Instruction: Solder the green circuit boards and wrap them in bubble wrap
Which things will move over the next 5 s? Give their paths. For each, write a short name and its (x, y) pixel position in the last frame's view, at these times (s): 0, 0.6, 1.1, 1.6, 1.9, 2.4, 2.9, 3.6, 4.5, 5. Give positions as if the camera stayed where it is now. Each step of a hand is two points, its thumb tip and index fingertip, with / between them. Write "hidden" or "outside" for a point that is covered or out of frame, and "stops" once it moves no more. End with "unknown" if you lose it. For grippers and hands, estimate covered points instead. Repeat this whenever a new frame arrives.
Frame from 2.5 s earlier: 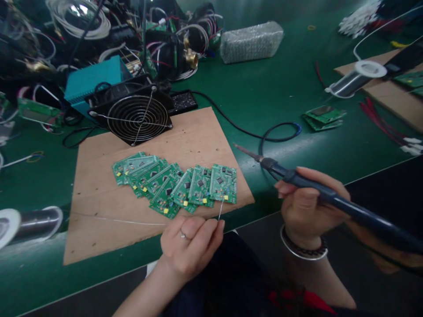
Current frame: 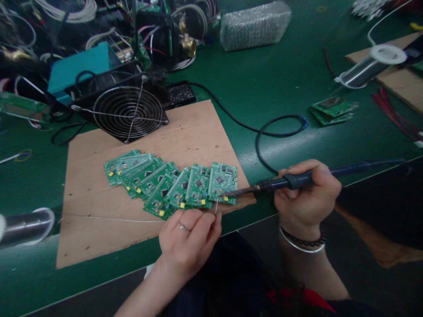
blue soldering iron: (295, 180) (295, 181) (298, 180) (294, 181) (294, 182) (298, 182) (318, 147) (288, 145) (287, 145) (284, 147)
left hand: (213, 210)/(213, 223) (215, 208)/(213, 219) (214, 214)/(216, 224) (216, 207)/(213, 216) (216, 206)/(213, 215) (214, 211)/(216, 220) (213, 212)/(215, 214) (213, 209)/(214, 209) stops
right hand: (313, 164)/(294, 176) (314, 165)/(294, 177) (320, 165)/(298, 177) (314, 165)/(294, 177) (315, 166)/(294, 178) (323, 167)/(300, 178) (343, 127)/(317, 140) (294, 122)/(285, 141) (295, 123)/(284, 141) (292, 124)/(282, 144)

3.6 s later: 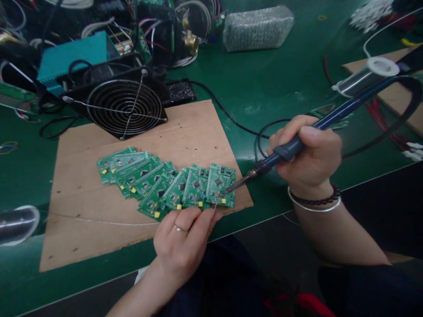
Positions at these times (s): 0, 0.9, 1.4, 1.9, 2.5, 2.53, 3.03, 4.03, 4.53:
blue soldering iron: (289, 150) (289, 150) (285, 151) (284, 152) (280, 154) (279, 154) (279, 155) (299, 139) outside
strand of solder wire: (131, 225) (132, 225) (132, 224) (132, 223) (132, 224) (132, 224) (133, 223) (124, 231) (91, 216)
left hand: (210, 212)/(211, 211) (210, 211)/(210, 211) (211, 210)/(211, 211) (211, 210)/(211, 212) (213, 209)/(210, 211) (213, 209)/(210, 211) (213, 208)/(211, 209) (205, 232)/(208, 235) unknown
right hand: (297, 127)/(286, 145) (297, 128)/(285, 146) (294, 129)/(283, 148) (295, 129)/(280, 148) (286, 134)/(275, 151) (286, 134)/(275, 151) (289, 132)/(276, 151) (315, 117)/(298, 136) outside/(269, 14)

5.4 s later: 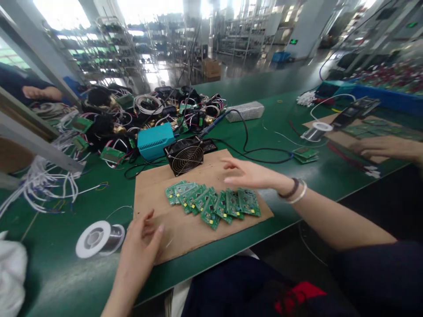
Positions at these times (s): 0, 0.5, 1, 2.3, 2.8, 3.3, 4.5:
bunch of green circuit boards: (211, 203) (212, 196) (266, 166) (333, 155) stops
bubble wrap package: (245, 111) (245, 111) (245, 111) (245, 111) (247, 112) (294, 133) (224, 204)
left hand: (164, 224)/(155, 210) (188, 204)/(181, 182) (241, 182)/(239, 165) unknown
right hand: (222, 180)/(219, 160) (216, 218)/(214, 184) (276, 182)/(270, 161) (253, 115)/(255, 108) (239, 104)/(241, 99) (310, 140)/(292, 129) (227, 221)/(238, 176)

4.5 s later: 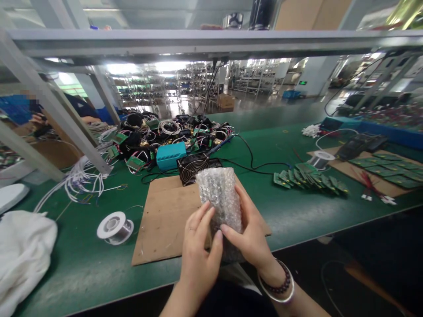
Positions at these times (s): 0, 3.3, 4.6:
bubble wrap package: (221, 210) (201, 207) (206, 213)
right hand: (222, 223)/(235, 186) (209, 235)/(209, 201) (210, 225)/(211, 197)

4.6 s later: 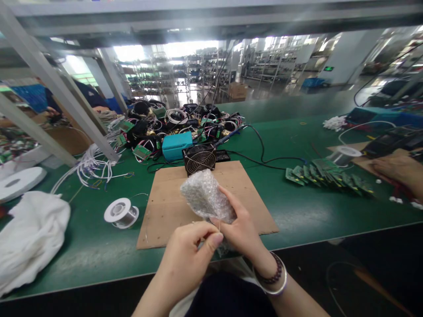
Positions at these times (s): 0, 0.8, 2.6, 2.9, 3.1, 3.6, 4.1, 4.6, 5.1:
bubble wrap package: (210, 205) (227, 203) (225, 193) (227, 191) (226, 191) (224, 196) (231, 205) (232, 207) (227, 206)
left hand: (216, 231)/(220, 241) (235, 229)/(233, 221) unknown
right hand: (213, 217)/(216, 189) (234, 197)/(235, 195) (231, 180)/(227, 177) (231, 187)/(230, 176) (228, 185)/(226, 176) (244, 166)/(239, 169) (248, 215)/(239, 196) (251, 228)/(259, 222) (267, 212)/(255, 201)

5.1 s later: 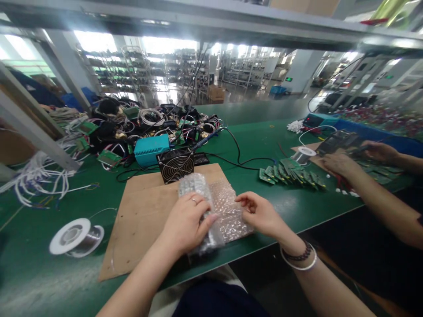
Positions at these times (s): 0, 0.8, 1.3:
bubble wrap package: (206, 214) (184, 223) (177, 225)
left hand: (212, 213)/(208, 215) (141, 253)/(141, 241) (162, 231)/(169, 216)
right hand: (245, 215)/(233, 205) (247, 210)/(242, 204) (196, 228)/(181, 204)

